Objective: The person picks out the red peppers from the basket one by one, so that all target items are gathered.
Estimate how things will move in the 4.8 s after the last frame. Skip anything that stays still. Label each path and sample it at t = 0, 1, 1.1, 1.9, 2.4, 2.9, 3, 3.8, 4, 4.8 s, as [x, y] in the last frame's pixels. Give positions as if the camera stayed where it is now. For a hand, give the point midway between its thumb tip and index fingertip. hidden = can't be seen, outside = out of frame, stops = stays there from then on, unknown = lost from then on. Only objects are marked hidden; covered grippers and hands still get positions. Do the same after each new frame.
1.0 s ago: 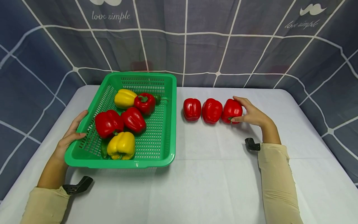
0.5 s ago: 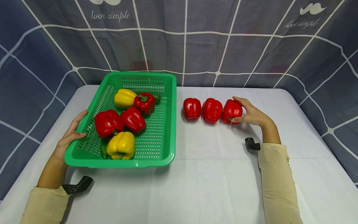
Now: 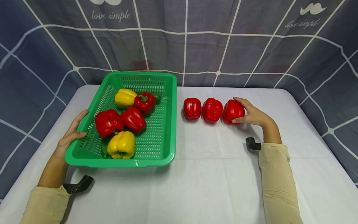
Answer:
right hand: [234, 109] [235, 109] [235, 109] [235, 107] [234, 104] [219, 99] [215, 97] [180, 82] [175, 82] [137, 85]

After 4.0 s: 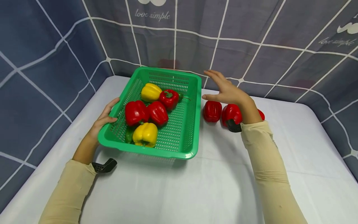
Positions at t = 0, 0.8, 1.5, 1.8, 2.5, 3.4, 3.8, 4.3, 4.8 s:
red bell pepper: [136, 113] [136, 113] [136, 113] [136, 113] [136, 113] [136, 114] [138, 109] [147, 101] [164, 94]
right hand: [203, 83] [168, 82] [139, 97] [133, 105] [131, 111] [131, 112] [133, 108] [143, 99] [161, 92]

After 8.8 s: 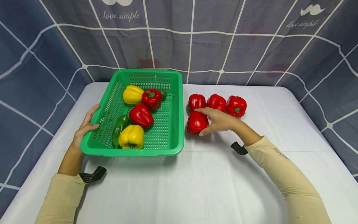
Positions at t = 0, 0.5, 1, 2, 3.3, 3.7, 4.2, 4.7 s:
right hand: [196, 123] [195, 125] [195, 124] [195, 124] [200, 124] [202, 121] [202, 118] [199, 114]

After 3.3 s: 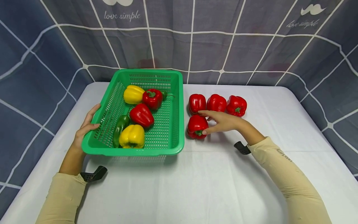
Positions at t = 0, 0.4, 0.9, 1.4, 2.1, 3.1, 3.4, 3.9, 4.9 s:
right hand: [200, 124] [202, 121] [202, 117] [199, 114] [194, 109] [178, 100] [167, 100] [151, 103] [137, 116]

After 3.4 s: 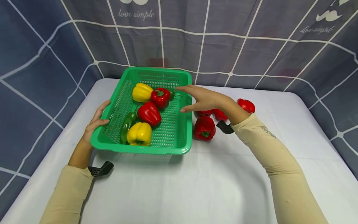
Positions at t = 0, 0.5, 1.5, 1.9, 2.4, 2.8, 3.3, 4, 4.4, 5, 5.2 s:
red bell pepper: [149, 114] [149, 114] [149, 114] [149, 116] [149, 115] [150, 115] [153, 111] [163, 102] [176, 99] [201, 96] [211, 99]
right hand: [177, 99] [160, 102] [145, 114] [145, 116] [145, 116] [145, 115] [149, 111] [161, 102] [174, 99] [201, 95] [211, 98]

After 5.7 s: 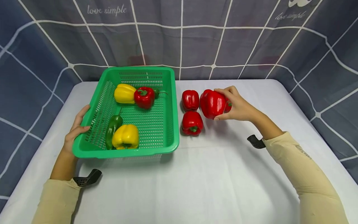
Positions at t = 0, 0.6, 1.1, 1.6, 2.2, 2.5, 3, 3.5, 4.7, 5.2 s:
red bell pepper: [214, 105] [215, 115] [214, 117] [213, 119] [213, 121] [213, 121] [214, 121] [210, 124] stops
right hand: [214, 104] [216, 115] [215, 118] [214, 120] [214, 123] [214, 123] [214, 123] [215, 121] [179, 90] [141, 87]

